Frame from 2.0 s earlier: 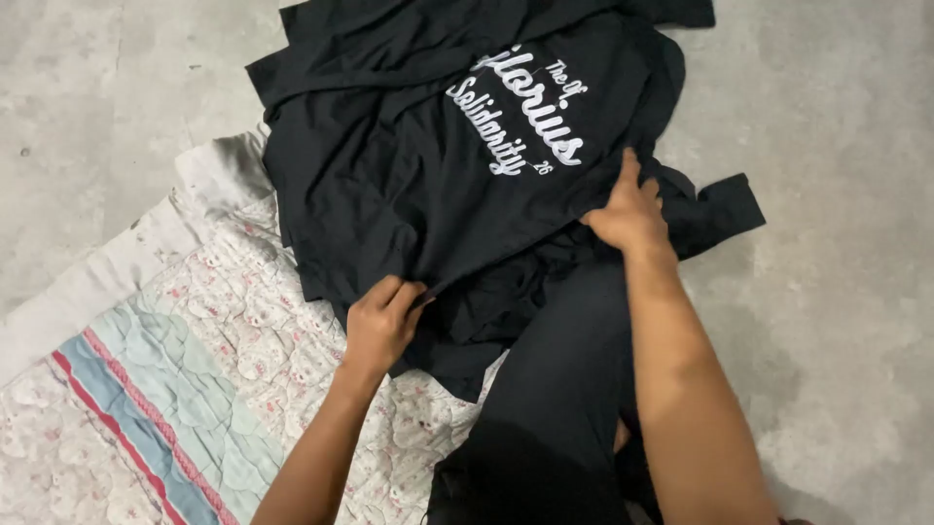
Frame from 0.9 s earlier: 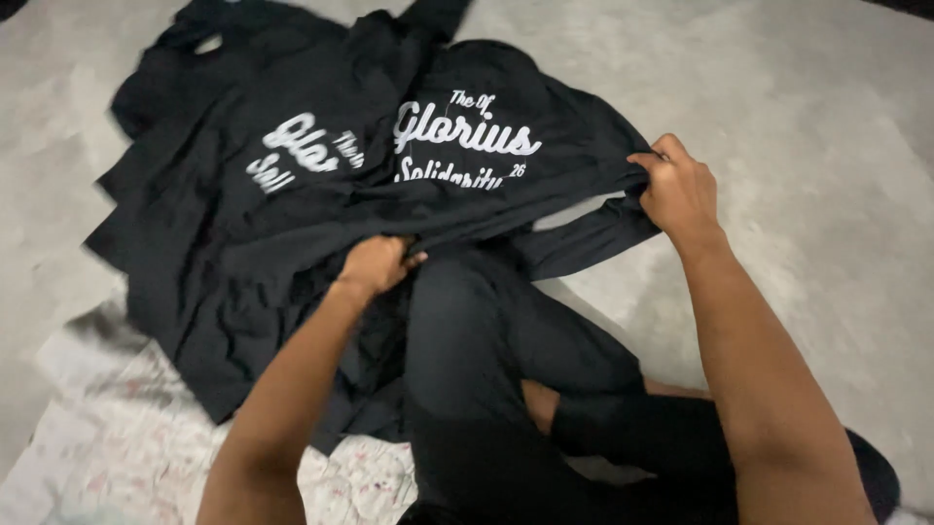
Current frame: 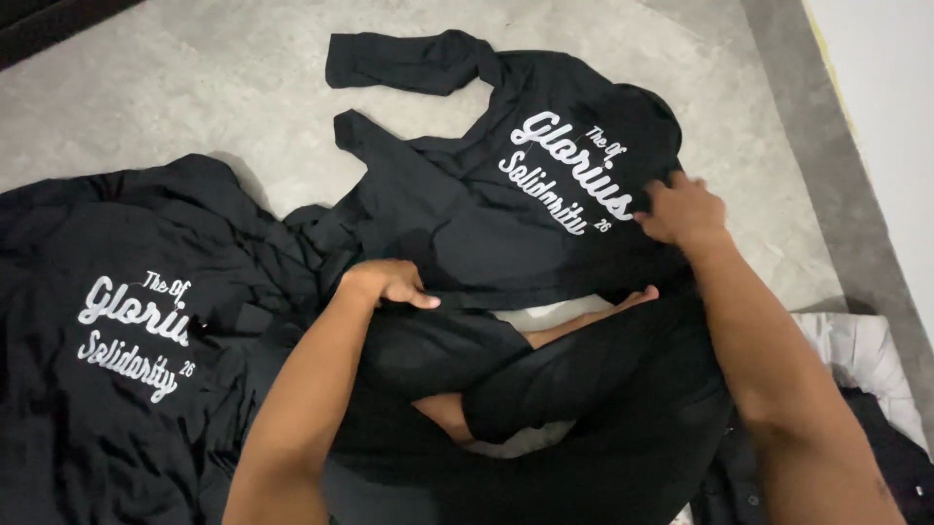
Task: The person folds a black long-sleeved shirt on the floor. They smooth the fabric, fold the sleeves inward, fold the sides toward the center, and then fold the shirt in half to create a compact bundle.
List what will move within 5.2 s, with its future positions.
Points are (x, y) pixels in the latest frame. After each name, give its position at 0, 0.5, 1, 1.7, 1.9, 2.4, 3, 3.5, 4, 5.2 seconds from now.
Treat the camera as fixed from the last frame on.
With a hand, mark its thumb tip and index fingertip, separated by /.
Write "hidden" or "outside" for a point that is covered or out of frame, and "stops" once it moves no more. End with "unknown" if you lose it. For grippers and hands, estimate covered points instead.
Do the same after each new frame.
black long-sleeved shirt with white lettering: (504, 204) (503, 182) (536, 167) (533, 141) (531, 138) (535, 151) (543, 138) (538, 151) (536, 160) (546, 170)
left hand: (436, 301)/(418, 287) (450, 255)/(439, 211) (448, 252)/(433, 204) (457, 238)/(443, 187) (471, 254)/(465, 226) (432, 252)/(433, 240) (404, 201)/(397, 200) (391, 205)/(383, 202) (384, 209)/(377, 203) (389, 207)/(369, 203)
right hand: (637, 224)/(650, 200) (556, 187)/(548, 153) (574, 177)/(591, 135) (564, 174)/(570, 140) (617, 169)/(625, 150) (660, 249)/(707, 199) (713, 163)/(764, 128) (690, 194)/(703, 197) (684, 196)/(696, 179) (674, 203)/(680, 190)

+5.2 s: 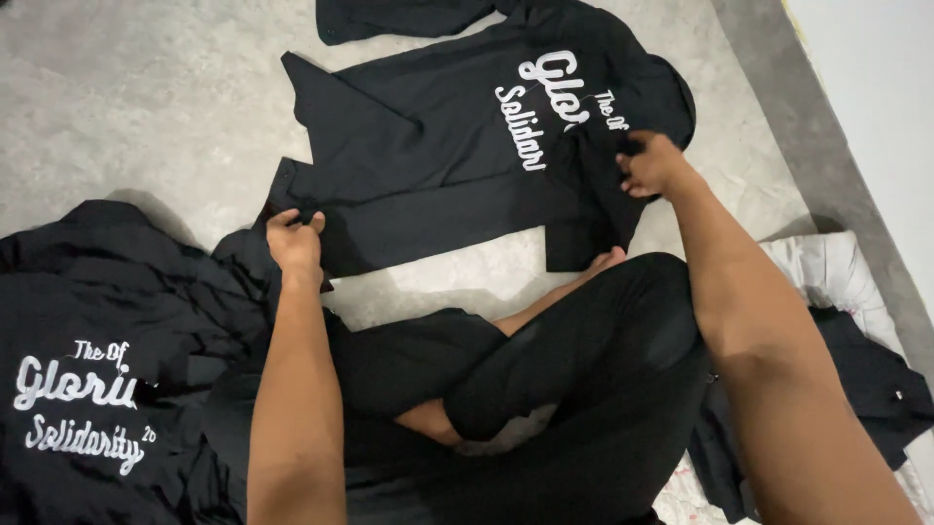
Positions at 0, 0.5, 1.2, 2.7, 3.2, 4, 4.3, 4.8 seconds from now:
black long-sleeved shirt with white lettering: (482, 146) (483, 137) (480, 134) (491, 137) (495, 136) (499, 123) (505, 137) (510, 134)
left hand: (318, 218)/(296, 217) (310, 217)/(299, 210) (299, 207)/(294, 204) (586, 251)/(575, 191) (401, 223)/(354, 200) (344, 164)/(315, 161) (337, 196)/(329, 203) (313, 96)/(288, 105)
right hand: (624, 157)/(629, 141) (619, 136)/(616, 122) (643, 136)/(643, 128) (658, 150)/(670, 152) (658, 152)/(674, 153) (664, 148)/(698, 123) (690, 155)/(715, 129) (687, 153)/(715, 124)

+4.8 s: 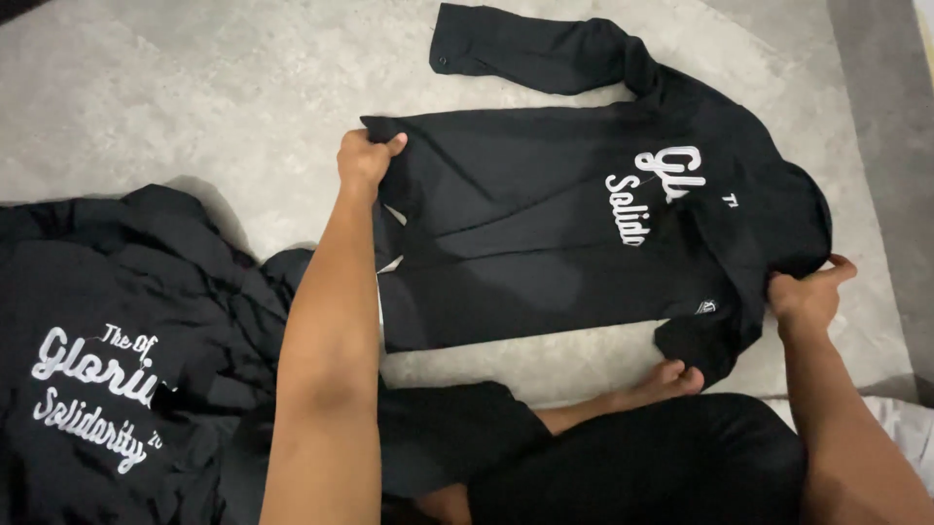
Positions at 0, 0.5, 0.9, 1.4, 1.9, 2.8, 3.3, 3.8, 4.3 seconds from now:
left hand: (401, 133)/(372, 133) (406, 187)/(370, 155) (406, 203)/(354, 164) (410, 250)/(379, 186) (391, 262)/(366, 223) (393, 247)/(374, 267) (432, 244)/(411, 212) (446, 237)/(406, 196) (492, 261)/(476, 202)
right hand: (789, 286)/(829, 261) (793, 287)/(837, 280) (792, 287)/(835, 276) (790, 288)/(834, 277) (781, 293)/(826, 279) (773, 296)/(825, 283) (776, 296)/(824, 280) (788, 285)/(841, 255) (693, 270)/(720, 230)

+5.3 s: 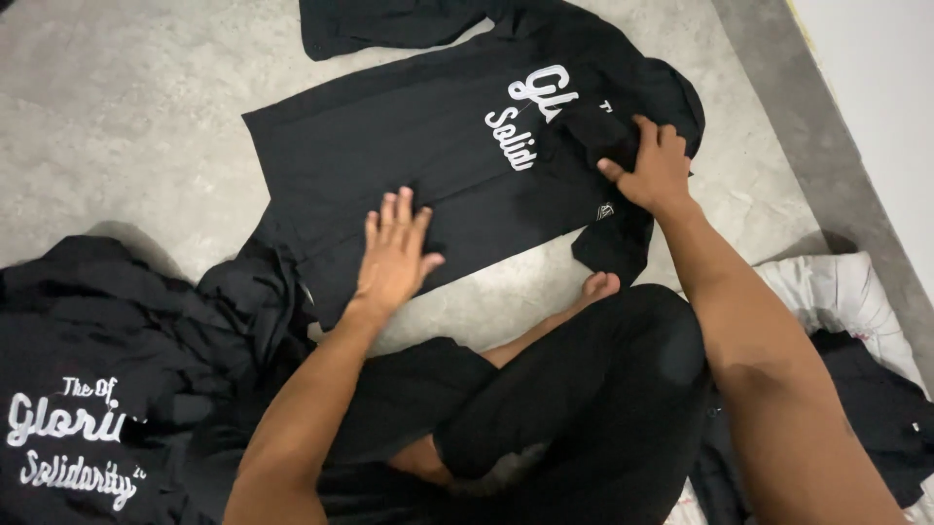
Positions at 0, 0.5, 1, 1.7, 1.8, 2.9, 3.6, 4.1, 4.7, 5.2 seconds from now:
black long-sleeved shirt with white lettering: (474, 157) (496, 152) (509, 150) (494, 134) stops
left hand: (436, 254)/(423, 212) (449, 274)/(436, 215) (387, 233)/(355, 193) (419, 236)/(385, 180) (416, 232)/(385, 180) (451, 233)/(436, 178) (388, 237)/(390, 225) (382, 277)/(372, 239) (316, 215)/(301, 211) (331, 231)/(307, 217)
right hand: (604, 167)/(639, 126) (608, 201)/(654, 144) (618, 205)/(670, 154) (632, 157)/(657, 143) (625, 150)/(649, 138) (619, 180)/(629, 160) (639, 166)/(644, 168) (655, 157)/(674, 141) (653, 174)/(673, 164) (665, 175)/(683, 170)

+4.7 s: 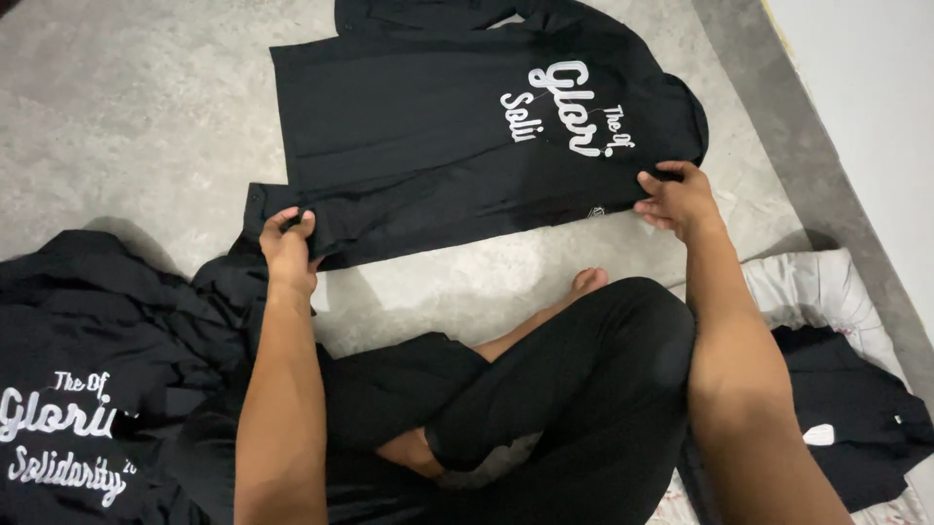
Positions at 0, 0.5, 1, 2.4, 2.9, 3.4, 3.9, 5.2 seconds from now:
left hand: (311, 212)/(296, 209) (326, 228)/(302, 214) (394, 223)/(369, 190) (361, 206)/(351, 196) (355, 208)/(350, 192) (355, 205)/(349, 196) (379, 197)/(360, 169) (382, 213)/(348, 184)
right hand: (641, 173)/(661, 163) (653, 174)/(670, 170) (546, 208)/(536, 170) (626, 173)/(639, 160) (617, 175)/(619, 164) (620, 176)/(619, 165) (617, 176)/(630, 148) (620, 200)/(657, 157)

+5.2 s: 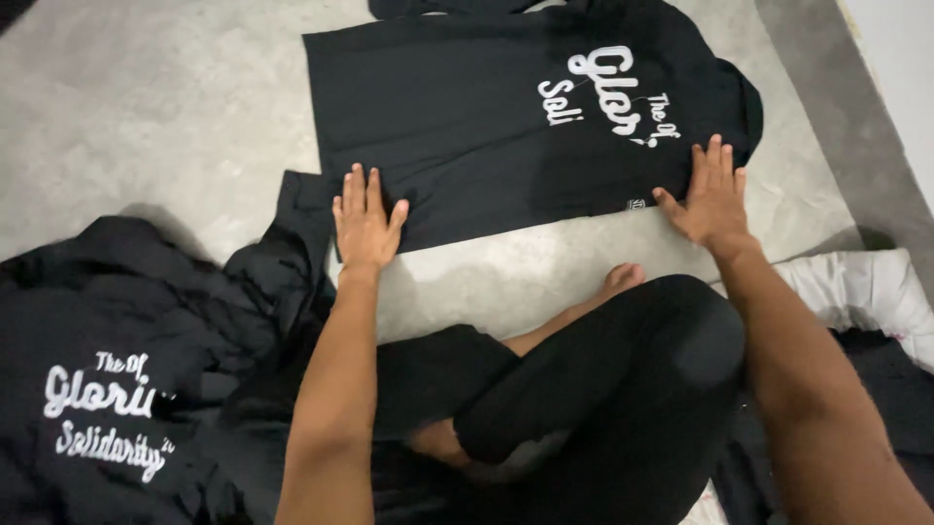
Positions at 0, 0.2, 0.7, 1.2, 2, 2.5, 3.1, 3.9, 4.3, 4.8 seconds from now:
black long-sleeved shirt with white lettering: (525, 120) (527, 123) (520, 132) (521, 132) (526, 165) (532, 164) (526, 165) (526, 164) (530, 187) (528, 200)
left hand: (407, 202)/(373, 172) (414, 217)/(379, 181) (400, 224)/(368, 191) (361, 242)/(321, 233) (348, 253)/(302, 247) (341, 226)/(342, 228) (340, 231)/(319, 221) (400, 206)/(367, 171) (402, 222)/(370, 188) (390, 209)/(356, 187)
right hand: (654, 191)/(695, 146) (652, 194)/(683, 138) (544, 204)/(559, 163) (603, 178)/(594, 177) (613, 225)/(605, 229) (594, 182)/(596, 186) (590, 173)/(597, 182) (555, 155)/(574, 116) (580, 181)/(614, 129) (641, 130)/(654, 118)

